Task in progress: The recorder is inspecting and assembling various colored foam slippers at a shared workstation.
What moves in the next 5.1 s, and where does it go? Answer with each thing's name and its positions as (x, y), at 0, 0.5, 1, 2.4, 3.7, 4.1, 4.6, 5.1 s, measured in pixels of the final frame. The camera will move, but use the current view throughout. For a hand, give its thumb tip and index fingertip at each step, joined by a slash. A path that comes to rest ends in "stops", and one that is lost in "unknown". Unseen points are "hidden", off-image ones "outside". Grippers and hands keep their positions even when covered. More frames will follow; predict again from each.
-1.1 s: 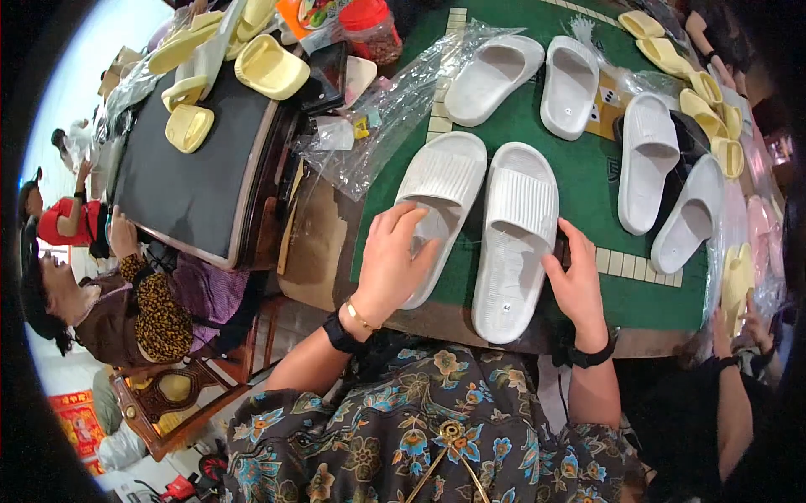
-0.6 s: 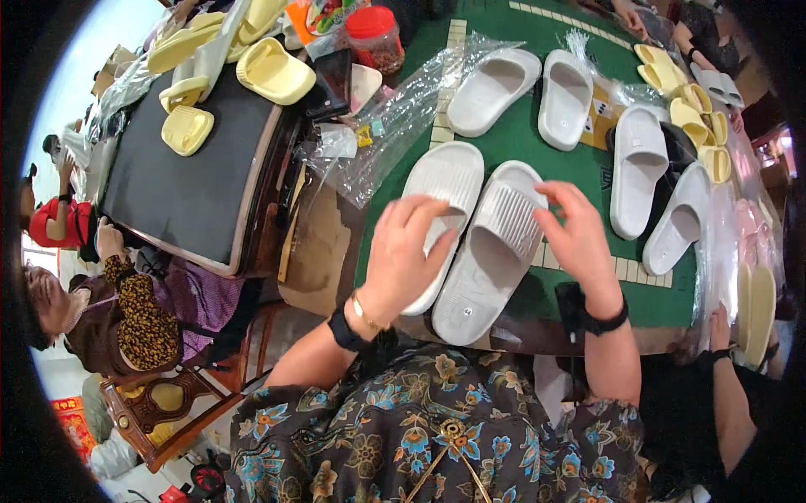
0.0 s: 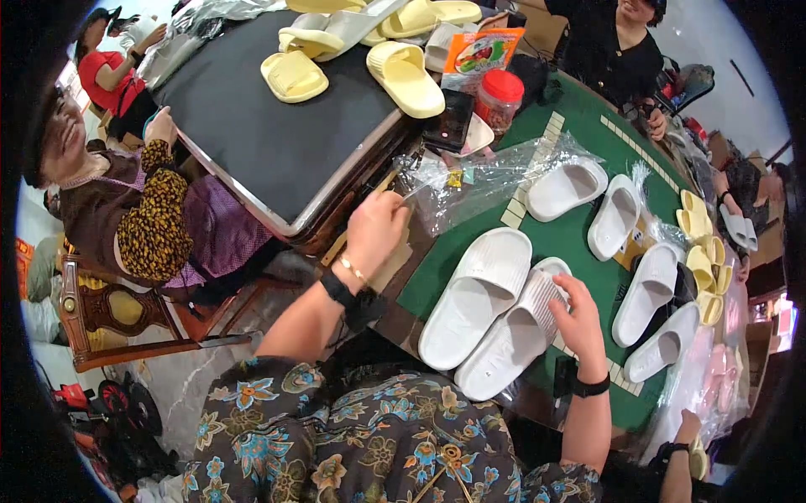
thin clear plastic tie: hidden hidden (380, 160) (440, 374) (490, 327) (508, 324) (504, 322) (509, 328)
left hand: (409, 215)/(402, 208) (420, 209)/(415, 209) (401, 209)/(408, 214) (443, 373)/(422, 378) (477, 315)/(450, 325) (480, 336)/(492, 314) (473, 322)/(478, 314) (471, 314)/(471, 313)
right hand: (553, 304)/(557, 279) (552, 317)/(555, 294) (560, 316)/(559, 294) (486, 403)/(489, 398) (509, 372)/(513, 371) (516, 347)/(523, 343) (513, 354)/(528, 331) (534, 358)/(540, 346)

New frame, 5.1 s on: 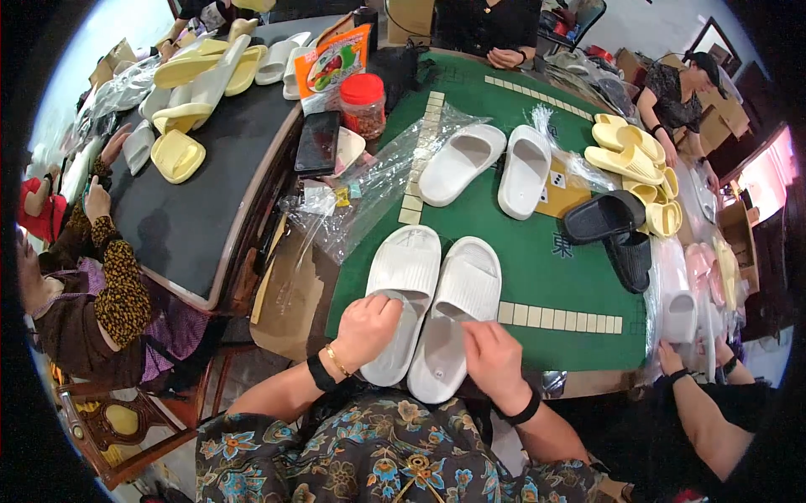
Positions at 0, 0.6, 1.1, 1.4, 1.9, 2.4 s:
white ribbed foam slipper: (401, 297) (401, 297) (401, 297) (410, 295) (416, 272) (410, 294)
thin clear plastic tie: (435, 314) hidden hidden hidden hidden (450, 273)
left hand: (396, 313)/(394, 311) (402, 314)/(398, 310) (392, 238)/(389, 238) (407, 336)/(412, 317) (431, 291)/(435, 255) (424, 315)/(421, 312)
right hand: (470, 334)/(470, 322) (494, 269)/(510, 268) (502, 267)/(510, 266) (504, 262)/(515, 263) (485, 234)/(490, 236) (463, 255)/(464, 258)

